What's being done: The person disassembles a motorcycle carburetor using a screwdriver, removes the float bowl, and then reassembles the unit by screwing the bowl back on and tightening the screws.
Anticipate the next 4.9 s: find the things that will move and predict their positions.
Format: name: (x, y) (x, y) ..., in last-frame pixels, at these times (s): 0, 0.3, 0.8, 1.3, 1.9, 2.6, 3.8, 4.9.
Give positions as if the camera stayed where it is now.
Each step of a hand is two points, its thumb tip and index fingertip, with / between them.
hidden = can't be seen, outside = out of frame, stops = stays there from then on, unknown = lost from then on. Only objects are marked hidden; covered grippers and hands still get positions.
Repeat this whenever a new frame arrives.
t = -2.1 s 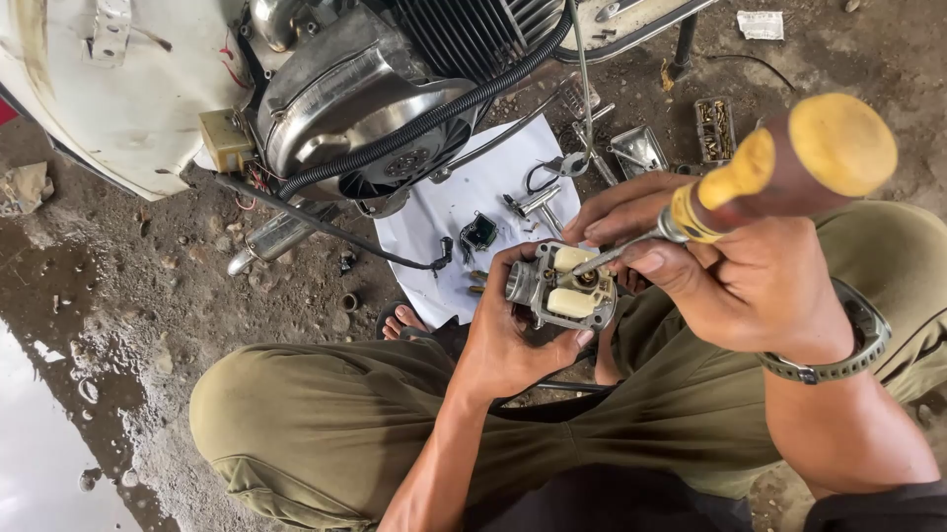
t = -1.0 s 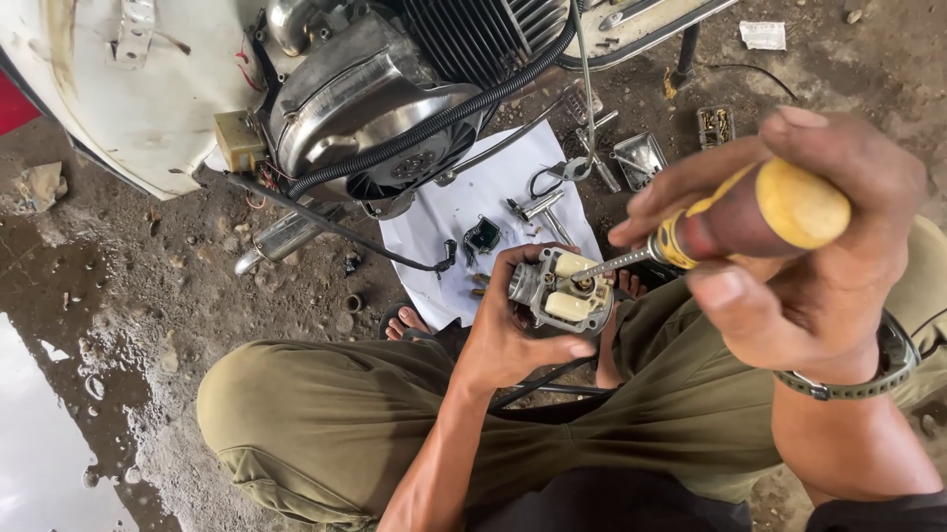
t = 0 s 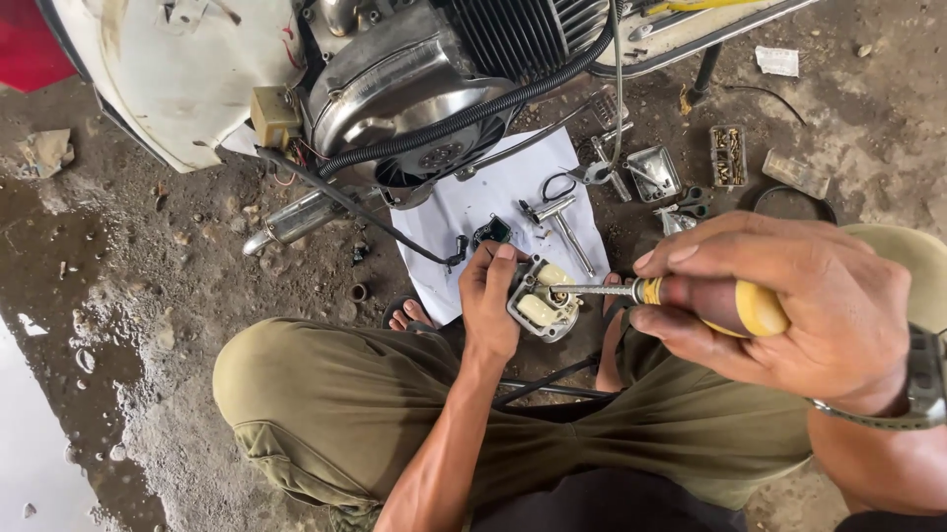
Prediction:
silver carburetor body with cream floats: (543, 299) (531, 290) (532, 290) (530, 286) (531, 283) (544, 301) (568, 318) (493, 282)
yellow and brown handled screwdriver: (673, 294) (673, 295) (686, 291) (683, 290) (686, 284) (684, 308) (684, 331) (747, 204)
left hand: (505, 249)/(519, 272) (496, 242)/(506, 261) (498, 246)/(502, 266) (494, 242)/(498, 263) (495, 245)/(495, 263) (520, 252)/(531, 266) (546, 261)/(558, 285) (458, 251)/(471, 262)
right hand: (630, 323)/(677, 256) (658, 329)/(698, 273) (700, 258)/(737, 281) (672, 291)/(719, 278) (693, 253)/(740, 285) (664, 357)/(687, 293) (673, 298)/(651, 289) (851, 147)/(830, 105)

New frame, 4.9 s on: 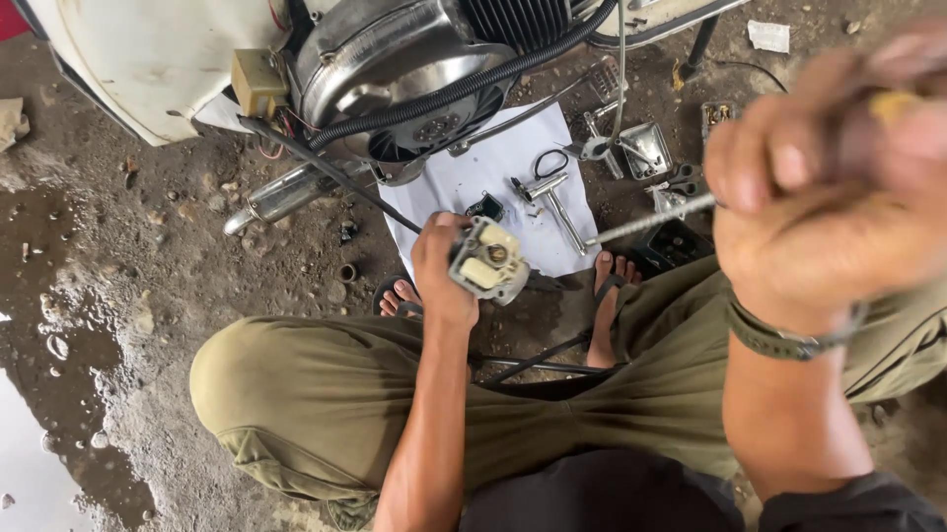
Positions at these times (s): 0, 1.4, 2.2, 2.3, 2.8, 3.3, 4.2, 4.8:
silver carburetor body with cream floats: (490, 260) (414, 243) (393, 238) (400, 245) (433, 217) (450, 182) (462, 197) (445, 195)
yellow and brown handled screwdriver: (769, 174) hidden hidden hidden hidden hidden (547, 203) (547, 203)
metal float bowl with dark green interior: (485, 210) (482, 213) (497, 205) (503, 203) (545, 192) (592, 190) (617, 202) (607, 215)
left hand: (454, 229)/(467, 240) (351, 252)/(391, 214) (457, 302)/(357, 205) (464, 308)/(334, 213) (439, 284)/(381, 154) (420, 204)/(420, 170) (423, 229)/(425, 186) (483, 241)/(433, 152)
right hand: (883, 113)/(867, 68) (481, 236)/(500, 202) (493, 233)/(514, 185) (496, 231)/(518, 184) (532, 236)/(569, 160) (572, 235)/(615, 151) (600, 251)/(632, 160) (587, 270)/(608, 168)

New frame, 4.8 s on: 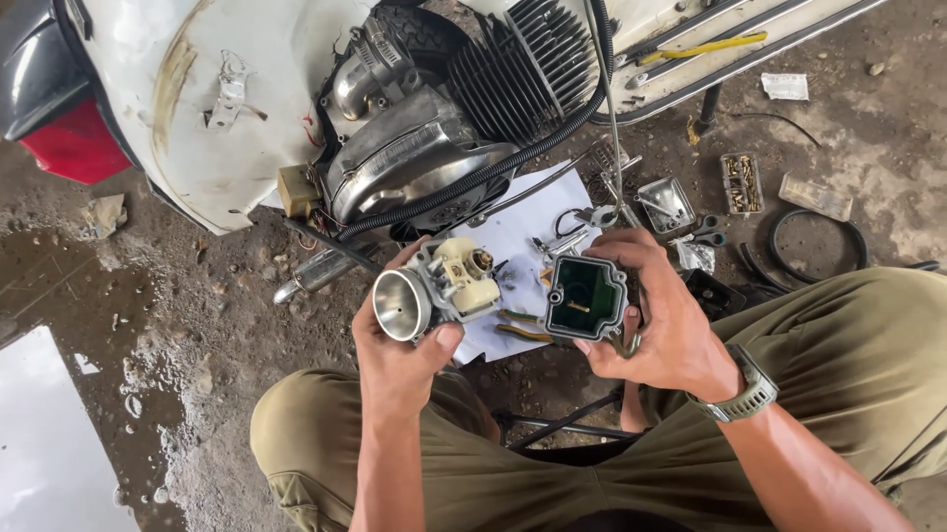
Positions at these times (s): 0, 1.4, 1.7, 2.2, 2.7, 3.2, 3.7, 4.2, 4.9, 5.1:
silver carburetor body with cream floats: (436, 288) (436, 311) (449, 306) (459, 305) (458, 309) (459, 315) (459, 314) (461, 318) (486, 314) (494, 311)
metal float bowl with dark green interior: (584, 299) (582, 320) (583, 316) (582, 309) (573, 314) (567, 319) (555, 326) (549, 330) (551, 345) (555, 348)
left hand: (467, 330)/(429, 248) (445, 334)/(412, 277) (485, 368)/(420, 275) (480, 359)/(421, 284) (488, 367)/(404, 277) (482, 394)/(397, 265) (492, 406)/(403, 255) (442, 324)/(408, 271) (481, 319)/(437, 240) (471, 339)/(438, 237)
right hand: (574, 347)/(588, 252) (579, 364)/(583, 272) (580, 357)/(587, 268) (579, 354)/(587, 261) (569, 356)/(574, 265) (566, 360)/(571, 269) (554, 371)/(556, 281) (548, 377)/(548, 283) (549, 384)/(553, 282) (555, 388)/(550, 290)

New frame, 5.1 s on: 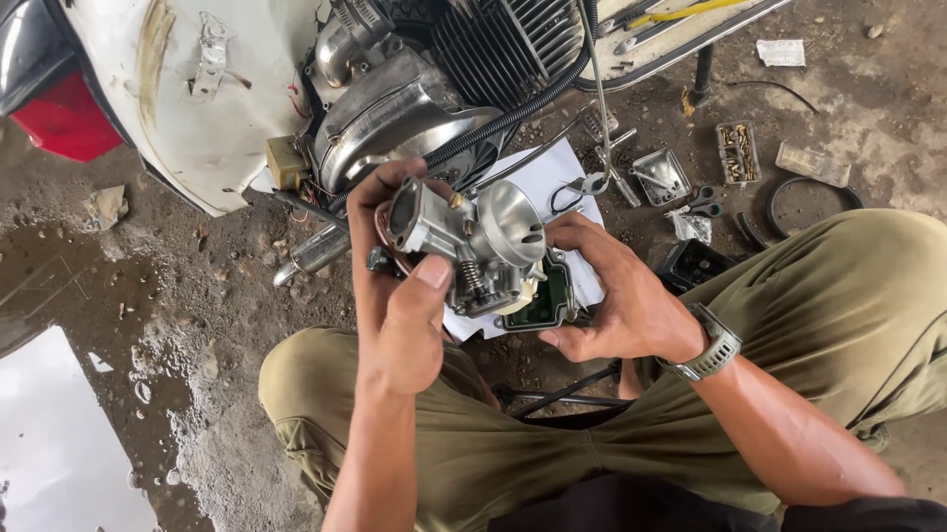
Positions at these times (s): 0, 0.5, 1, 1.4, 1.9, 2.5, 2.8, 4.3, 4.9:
silver carburetor body with cream floats: (469, 244) (546, 227) (566, 240) (568, 240) (578, 238) (586, 236) (599, 252) (599, 264) (601, 253)
metal float bowl with dark green interior: (540, 297) (572, 308) (580, 305) (584, 303) (591, 300) (615, 299) (619, 299) (630, 282) (623, 278)
left hand: (443, 263)/(414, 177) (566, 254)/(495, 154) (597, 274)/(520, 159) (603, 272)/(525, 162) (617, 272)/(528, 164) (657, 274)/(533, 185) (675, 298)/(539, 203) (694, 306)/(528, 235) (693, 282)/(532, 188)
right hand: (540, 335)/(534, 242) (582, 339)/(554, 219) (600, 335)/(584, 256) (601, 331)/(630, 279) (609, 325)/(592, 251) (633, 319)/(582, 245) (639, 314)/(581, 259) (651, 285)/(582, 268) (646, 286)/(622, 282)

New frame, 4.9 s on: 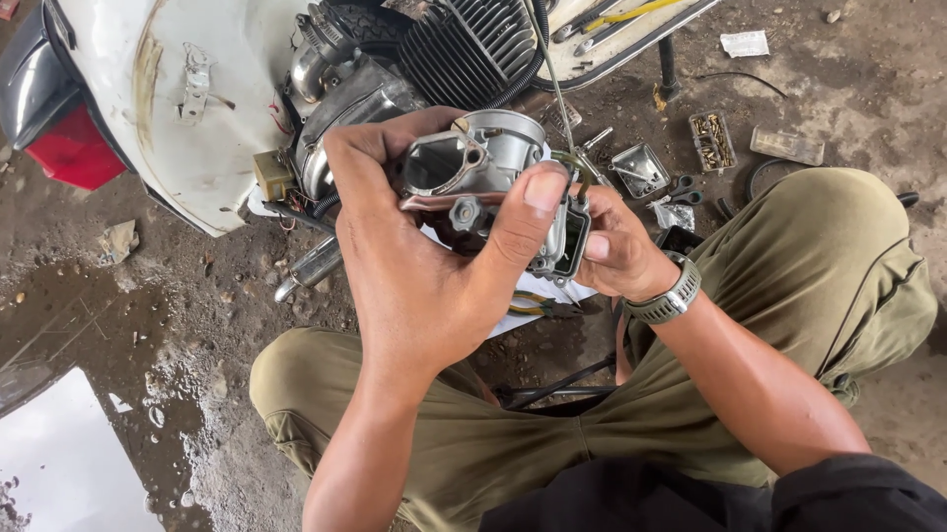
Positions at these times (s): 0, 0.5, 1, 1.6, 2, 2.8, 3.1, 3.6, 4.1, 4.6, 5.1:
silver carburetor body with cream floats: (485, 180) (487, 178) (501, 182) (506, 184) (512, 194) (508, 196) (504, 194) (497, 201) (503, 214) (503, 209) (493, 211)
metal float bowl with dark green interior: (568, 241) (568, 246) (570, 248) (577, 256) (577, 255) (576, 253) (568, 246) (561, 248) (557, 256) (544, 261) (539, 265)
left hand: (549, 189)/(432, 136) (555, 180)/(434, 163) (579, 190)/(452, 161) (584, 205)/(457, 159) (593, 227)/(461, 162) (565, 230)/(471, 152) (552, 225)/(458, 158) (544, 233)/(465, 143) (529, 266)/(442, 181) (470, 250)/(443, 170) (496, 217)/(450, 161)
right hand: (585, 244)/(572, 247) (589, 237)/(533, 221) (593, 233)/(550, 215) (587, 241)/(554, 237) (590, 239)/(588, 237) (582, 238)/(520, 213) (577, 239)/(529, 226) (571, 252)/(521, 210) (563, 261)/(524, 201) (549, 277)/(540, 182) (523, 291)/(533, 188)

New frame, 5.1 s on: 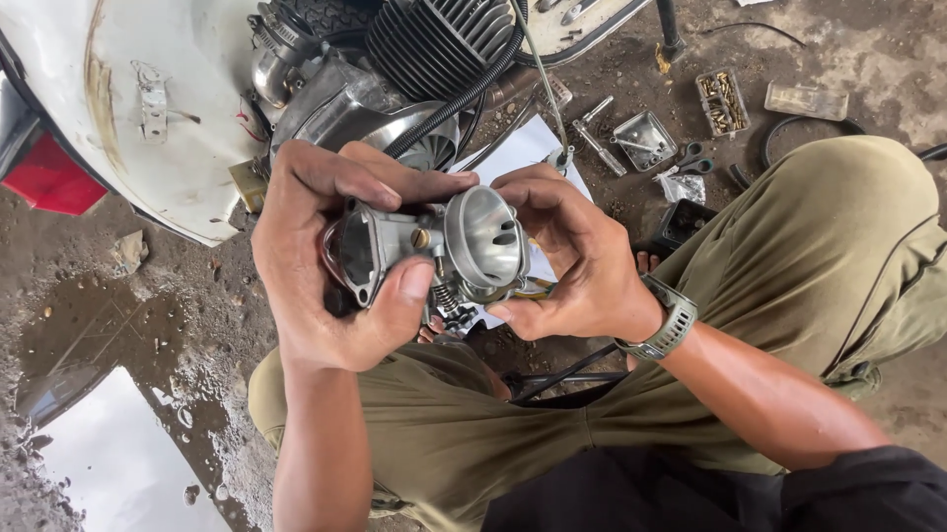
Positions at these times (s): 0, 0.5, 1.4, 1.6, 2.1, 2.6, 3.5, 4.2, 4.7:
silver carburetor body with cream floats: (432, 251) (449, 244) (453, 230) (441, 227) (426, 209) (441, 194) (395, 192) (363, 207) (361, 198)
metal float bowl with dark green interior: (511, 284) (514, 286) (499, 258) (489, 262) (452, 250) (470, 243) (419, 219) hidden hidden
left hand: (431, 263)/(382, 196) (452, 278)/(413, 186) (389, 326)/(392, 174) (487, 347)/(395, 155) (467, 290)/(382, 153) (431, 200)/(402, 151) (421, 208)/(386, 163) (381, 221)/(347, 177) (318, 214)/(358, 180)
right hand: (495, 314)/(500, 198) (503, 311)/(498, 198) (497, 284)/(484, 171) (489, 285)/(482, 176) (457, 280)/(494, 182) (472, 246)/(510, 174) (534, 189)/(525, 189) (543, 237)/(546, 244) (529, 230)/(539, 231)

